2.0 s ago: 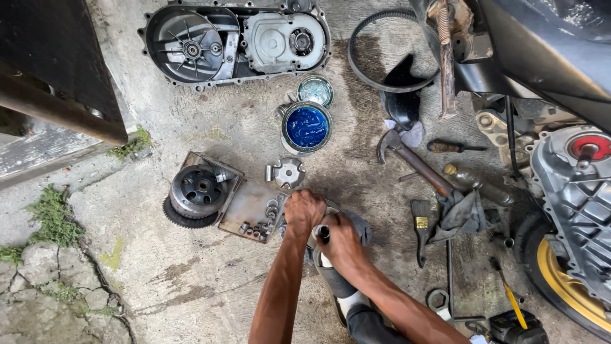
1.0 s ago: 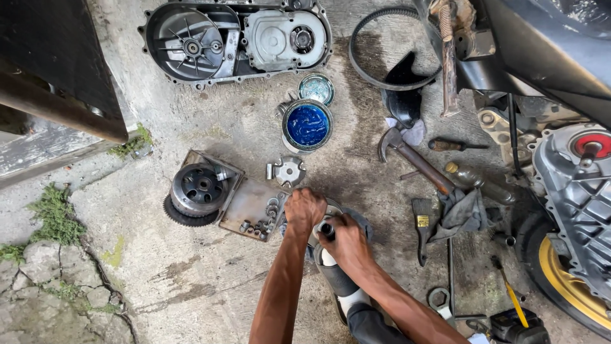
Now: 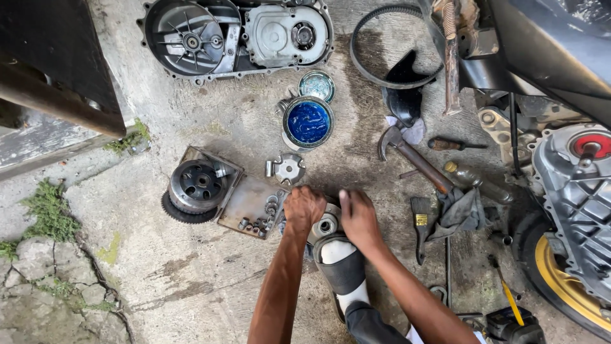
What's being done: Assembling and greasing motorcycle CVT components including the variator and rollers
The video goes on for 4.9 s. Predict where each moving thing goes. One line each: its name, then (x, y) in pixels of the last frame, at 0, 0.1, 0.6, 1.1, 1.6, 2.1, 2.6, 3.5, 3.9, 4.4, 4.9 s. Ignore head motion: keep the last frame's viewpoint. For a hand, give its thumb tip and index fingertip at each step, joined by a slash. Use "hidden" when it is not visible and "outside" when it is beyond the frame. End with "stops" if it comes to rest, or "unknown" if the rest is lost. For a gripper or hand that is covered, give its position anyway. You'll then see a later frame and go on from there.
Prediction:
left hand: (313, 196)/(307, 201) (313, 195)/(308, 200) (311, 193)/(307, 199) (317, 195)/(305, 205) (322, 187)/(313, 190) (316, 193)/(311, 198) (316, 196)/(312, 196) (315, 189)/(312, 193) (317, 192)/(314, 192) (318, 195)/(313, 193) (322, 196)/(316, 196)
right hand: (338, 198)/(339, 206) (335, 187)/(331, 200) (334, 186)/(331, 201) (331, 190)/(329, 205) (332, 188)/(327, 202) (317, 236)/(326, 218) (315, 234)/(322, 219) (315, 231)/(324, 217) (313, 232)/(329, 220) stops

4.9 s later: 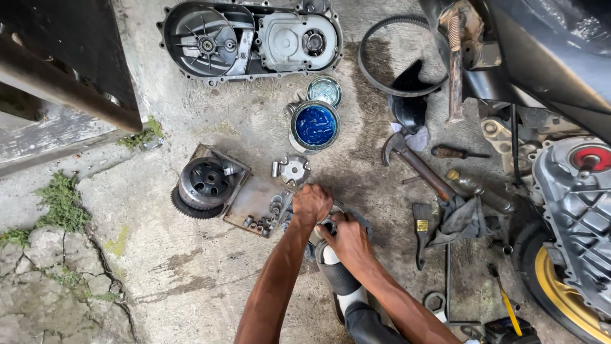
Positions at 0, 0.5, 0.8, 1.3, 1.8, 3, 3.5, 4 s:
round metal clutch pulley assembly: (327, 224) (326, 222) (327, 221) (329, 218) (328, 223) (329, 245) (333, 237) (322, 223)
left hand: (325, 198)/(320, 198) (322, 197)/(320, 197) (324, 196)/(321, 197) (324, 196)/(321, 197) (325, 197)/(322, 200) (333, 212)/(330, 207) (333, 212)/(328, 205) (345, 220)/(325, 197)
right hand: (319, 228)/(332, 222) (322, 236)/(332, 223) (317, 232)/(339, 228) (322, 235)/(337, 220) (321, 228)/(341, 208) (330, 245)/(342, 214) (334, 248)/(334, 217) (385, 229)/(381, 220)

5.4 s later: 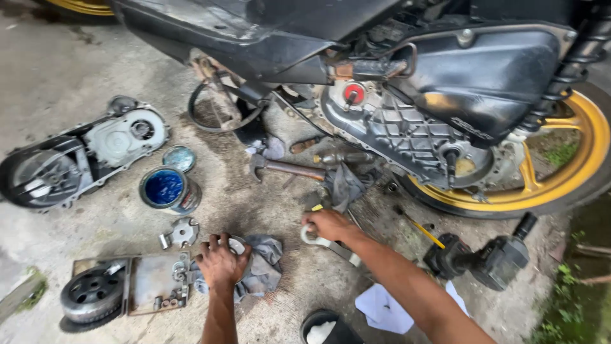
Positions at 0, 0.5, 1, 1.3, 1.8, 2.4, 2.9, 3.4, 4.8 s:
round metal clutch pulley assembly: (232, 251) (226, 251) (227, 255) (224, 259) stops
silver double-ended ring wrench: (336, 248) (269, 232) (265, 220) (252, 233) (254, 225) (250, 220) (236, 214) stops
left hand: (249, 246)/(222, 236) (242, 244)/(222, 239) (252, 261)/(212, 235) (246, 272)/(205, 241) (248, 272)/(208, 240) (249, 269)/(207, 240) (242, 262)/(208, 240) (224, 255)/(216, 245) (238, 253)/(211, 244)
right hand: (315, 231)/(307, 227) (274, 215)/(271, 215) (253, 223)/(256, 218) (244, 246)/(241, 248) (243, 242)/(248, 242) (227, 220)/(234, 217) (234, 196)/(237, 199) (238, 204)/(238, 204) (232, 205)/(226, 202)

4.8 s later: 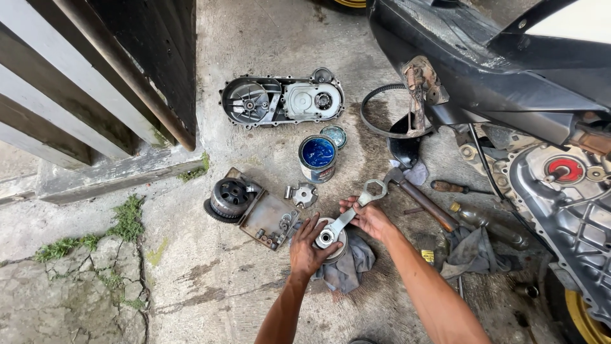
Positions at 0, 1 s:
silver double-ended ring wrench: (349, 214) (336, 205)
right hand: (355, 204)/(351, 198) (338, 196)/(342, 188)

